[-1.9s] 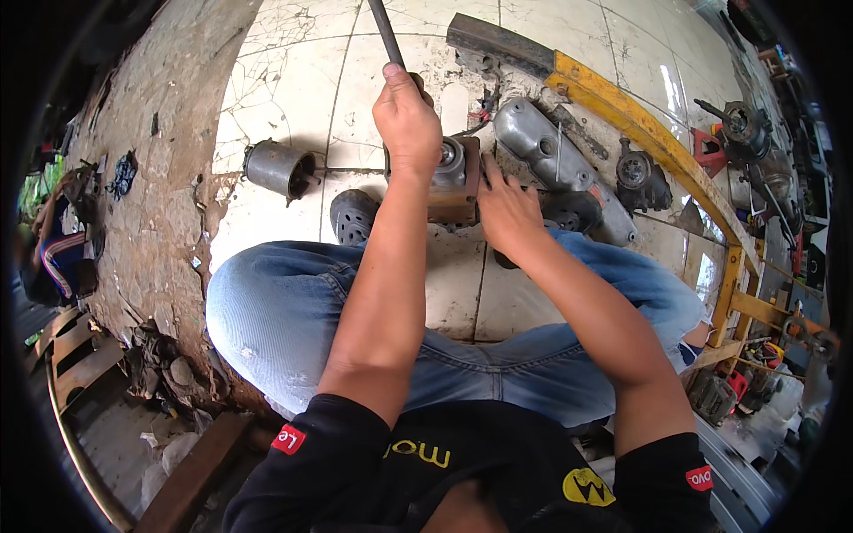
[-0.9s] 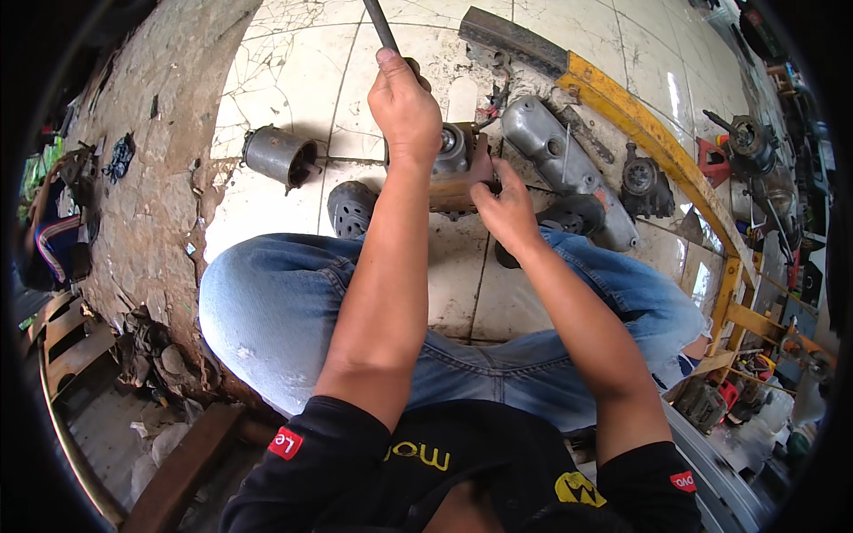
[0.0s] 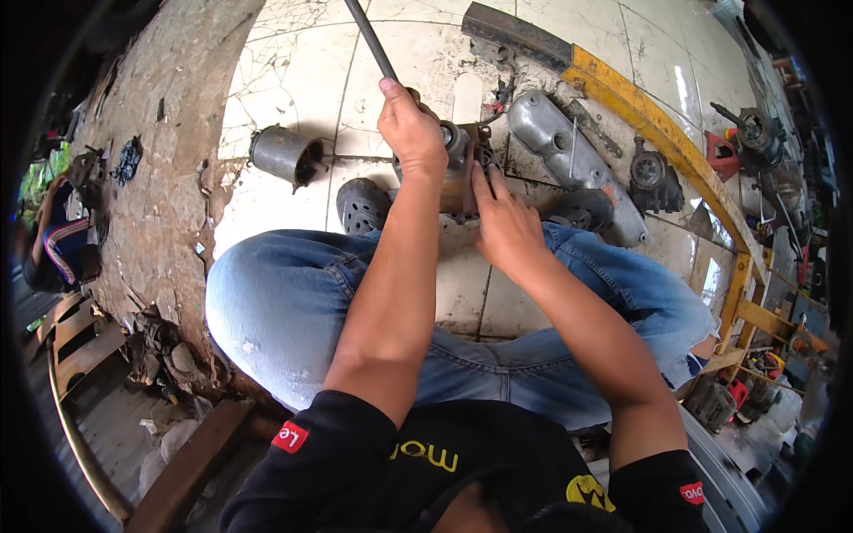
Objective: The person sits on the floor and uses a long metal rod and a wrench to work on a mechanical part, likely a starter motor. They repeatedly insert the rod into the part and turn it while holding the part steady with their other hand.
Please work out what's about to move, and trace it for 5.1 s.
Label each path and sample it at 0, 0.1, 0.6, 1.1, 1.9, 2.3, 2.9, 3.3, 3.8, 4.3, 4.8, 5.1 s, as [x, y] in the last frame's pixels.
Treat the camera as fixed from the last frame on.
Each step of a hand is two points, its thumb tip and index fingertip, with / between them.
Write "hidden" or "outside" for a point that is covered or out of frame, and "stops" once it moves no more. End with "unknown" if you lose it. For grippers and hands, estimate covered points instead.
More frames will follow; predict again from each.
long dark shaft with metal block housing: [450, 147] [461, 147] [465, 151] stops
short rust-brown flat strip: [471, 173] [481, 134] [488, 129] [482, 141] [483, 130] [485, 127] [486, 163] [484, 159] [481, 171] [479, 163] [532, 164] [525, 176]
left hand: [382, 79]/[419, 105] [398, 74]/[434, 105] [417, 66]/[448, 100] [395, 70]/[428, 97] [406, 70]/[442, 101] [403, 72]/[437, 102] [409, 75]/[442, 105] [406, 71]/[438, 103] [405, 73]/[438, 103] [399, 74]/[436, 104] [396, 74]/[432, 102] [398, 83]/[433, 112]
right hand: [485, 219]/[484, 160] [494, 182]/[490, 129] [508, 180]/[495, 123] [509, 194]/[491, 134] [508, 183]/[488, 112] [507, 174]/[492, 106] [516, 210]/[499, 158] [513, 203]/[494, 137] [511, 225]/[494, 164] [493, 215]/[492, 178] [533, 181]/[535, 174] [565, 160]/[581, 157]

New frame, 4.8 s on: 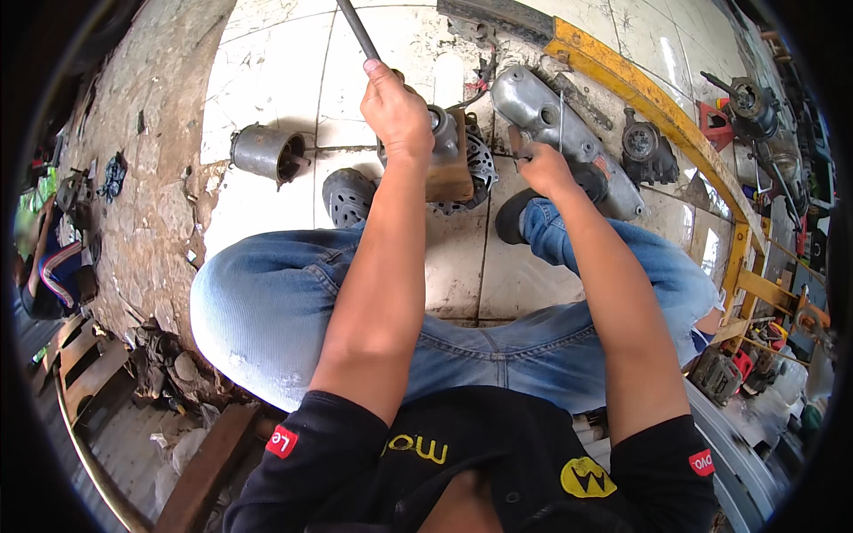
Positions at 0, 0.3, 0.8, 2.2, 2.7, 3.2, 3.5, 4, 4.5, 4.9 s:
long dark shaft with metal block housing: [441, 136] [446, 136] [444, 133] [454, 146] stops
thin silver metal rod tool: [561, 123] [561, 113] [582, 99] [511, 135] [555, 101] [554, 105] [561, 110] [558, 124] [520, 134] [517, 146]
left hand: [366, 63]/[406, 87] [368, 71]/[407, 97] [385, 54]/[427, 79] [416, 48]/[443, 88] [422, 48]/[447, 88] [415, 48]/[443, 87] [426, 46]/[449, 94] [417, 45]/[445, 84] [422, 47]/[445, 92] [414, 46]/[440, 85]
right hand: [519, 160]/[521, 152] [551, 136]/[568, 133] [574, 102]/[581, 100] [498, 132]/[498, 132] [536, 97]/[538, 97] [541, 99]/[540, 101] [538, 108]/[539, 107] [550, 117]/[550, 118] [514, 130]/[508, 130] [506, 141]/[502, 146]

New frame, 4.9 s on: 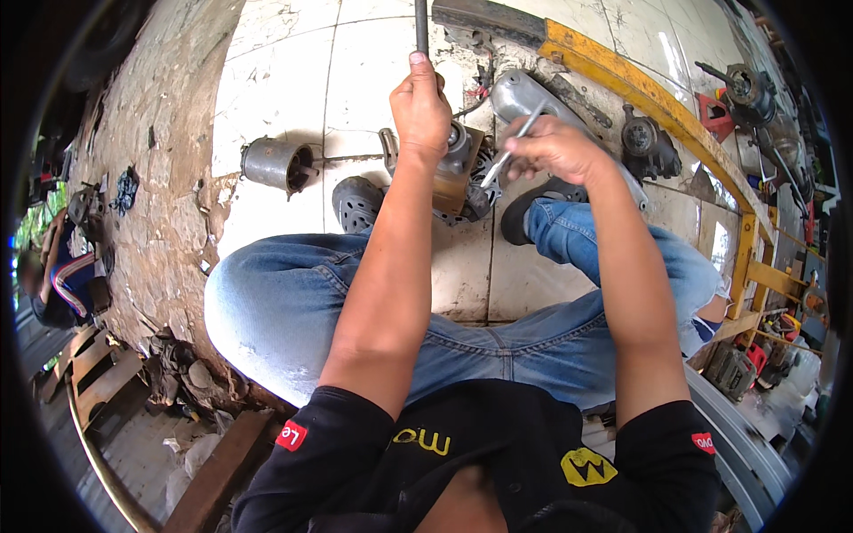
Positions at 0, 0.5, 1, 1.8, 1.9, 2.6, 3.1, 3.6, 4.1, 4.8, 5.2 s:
long dark shaft with metal block housing: [454, 147] [452, 142] [457, 146] [455, 147] [455, 145] [457, 145] [458, 147] [464, 156] [450, 127] stops
thin silver metal rod tool: [513, 144] [518, 111] [561, 101] [548, 107] [512, 126] [511, 132] [521, 128] [564, 121] [542, 133] [528, 122] [513, 134]
left hand: [411, 54]/[439, 90] [398, 54]/[428, 91] [413, 54]/[440, 92] [413, 54]/[442, 90] [414, 52]/[443, 88] [417, 53]/[446, 88] [421, 51]/[450, 87] [409, 54]/[441, 89] [348, 79]/[395, 84] [341, 85]/[395, 101] [348, 80]/[403, 100]
right hand: [505, 141]/[502, 147] [508, 115]/[506, 113] [534, 102]/[533, 101] [537, 103]/[536, 104] [507, 121]/[504, 121] [499, 136]/[498, 138] [509, 129]/[509, 130] [546, 122]/[543, 121] [529, 137]/[525, 136] [516, 122]/[511, 124] [500, 140]/[495, 138]

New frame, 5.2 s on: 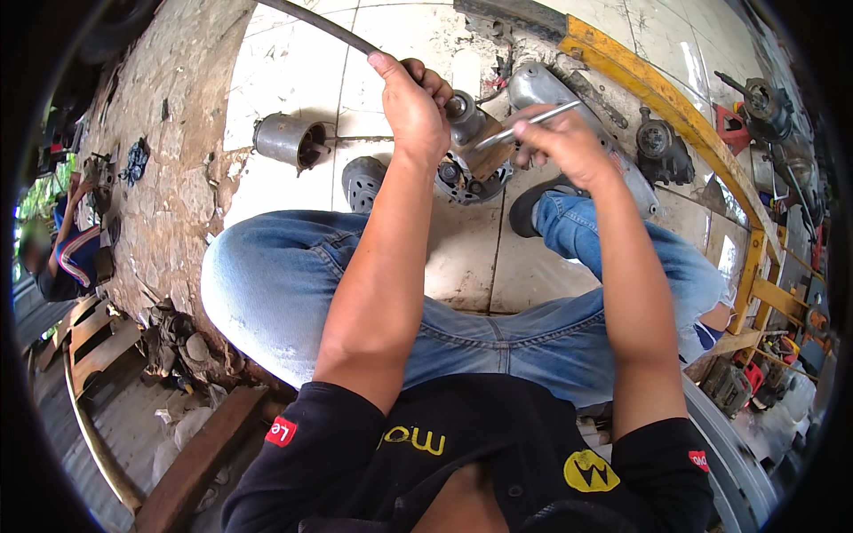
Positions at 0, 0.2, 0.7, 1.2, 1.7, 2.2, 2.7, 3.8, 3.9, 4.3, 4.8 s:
long dark shaft with metal block housing: [462, 116] [468, 116] [464, 114] [468, 114] [454, 116] [454, 122] [458, 124] [448, 129] [452, 130] stops
short rust-brown flat strip: [527, 151] [527, 151] [527, 151] [523, 148] [525, 141] [521, 130] [532, 140] hidden hidden hidden hidden
thin silver metal rod tool: [528, 124] [596, 112] [582, 107] [574, 132] [568, 150] hidden hidden [582, 61] [574, 103] [533, 140] [551, 118]
left hand: [366, 57]/[419, 80] [373, 55]/[425, 80] [367, 54]/[419, 81] [376, 51]/[424, 85] [354, 59]/[399, 94] [366, 52]/[402, 93] [399, 33]/[441, 55] [413, 21]/[443, 53] [420, 23]/[448, 52] [427, 28]/[451, 62] [417, 28]/[446, 62]
right hand: [515, 128]/[510, 126] [583, 104]/[581, 104] [570, 104]/[575, 120] [535, 144]/[548, 147] [517, 151]/[529, 155] [517, 142]/[530, 141] [530, 149]/[538, 147] [576, 82]/[567, 77] [569, 97]/[562, 97] [519, 134]/[511, 138] [535, 113]/[528, 122]

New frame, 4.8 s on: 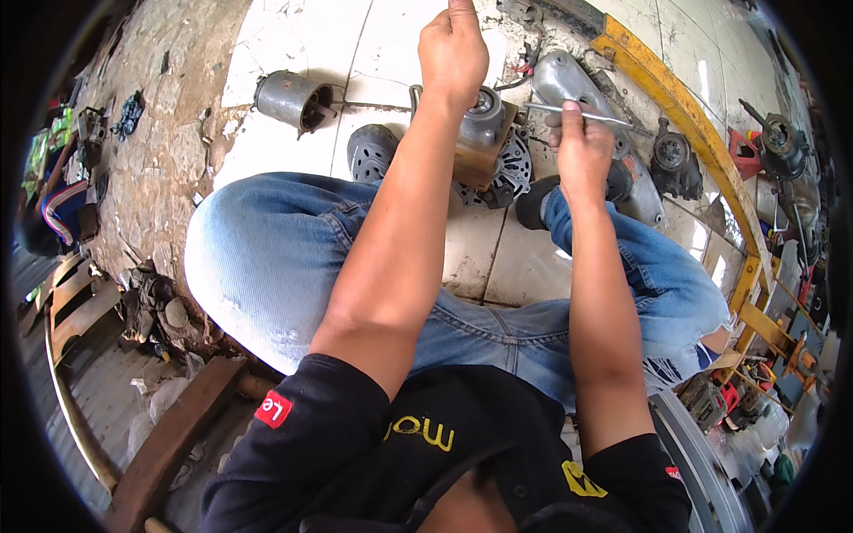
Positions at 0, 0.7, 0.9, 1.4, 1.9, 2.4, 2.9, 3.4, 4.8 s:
long dark shaft with metal block housing: [481, 112] [477, 110] [480, 107] [476, 110] [489, 105] [469, 81] [476, 82] [497, 63] [486, 79]
thin silver metal rod tool: [577, 113] [551, 121] [575, 118] [574, 115] [597, 110] [538, 155] [541, 97] [531, 90] [589, 92]
vented silver alternator housing: [503, 173] [503, 173] [503, 173] [503, 173] [503, 173] [494, 154] [500, 116] [510, 101] [516, 112]
left hand: outside/[480, 37] outside/[476, 34] outside/[475, 37] outside/[469, 33] outside/[483, 28] outside/[447, 24] outside/[442, 16] outside/[479, 2] outside/[480, 22]
right hand: [563, 105]/[554, 113] [541, 112]/[528, 123] [552, 106]/[537, 118] [558, 106]/[547, 116] [582, 105]/[586, 95] [494, 198]/[531, 156] [517, 152]/[536, 103] [518, 132]/[532, 80] [565, 87]/[564, 93]

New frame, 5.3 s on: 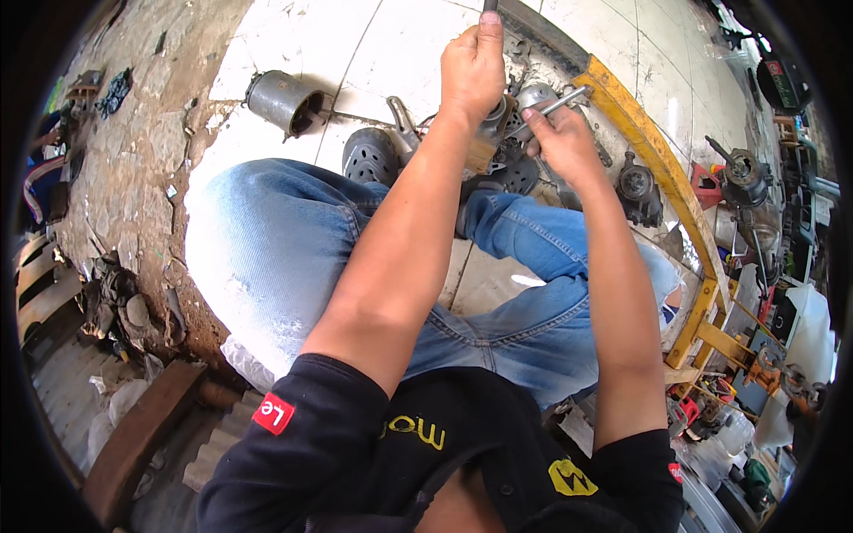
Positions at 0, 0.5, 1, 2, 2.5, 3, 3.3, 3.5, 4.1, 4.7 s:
long dark shaft with metal block housing: [493, 112] [496, 115] [485, 100] [487, 96] [470, 91] [478, 97] stops
thin silver metal rod tool: [548, 109] [545, 110] [542, 99] [574, 64] [525, 157] [535, 166] [493, 150] [541, 168] [500, 163] [540, 146]
left hand: [487, 16]/[498, 53] [499, 19]/[503, 58] [476, 9]/[492, 48] [468, 8]/[481, 51] outside/[481, 37] [484, 5]/[489, 44] [481, 7]/[486, 44] [484, 8]/[490, 46] [480, 5]/[485, 45] [486, 0]/[487, 39]
right hand: [524, 112]/[525, 119] [525, 112]/[525, 116] [518, 105]/[522, 110] [554, 59]/[554, 65] [505, 143]/[504, 135] [514, 157]/[514, 139] [481, 147]/[479, 132] [525, 156]/[524, 143] [489, 162]/[485, 149] [533, 136]/[529, 126]

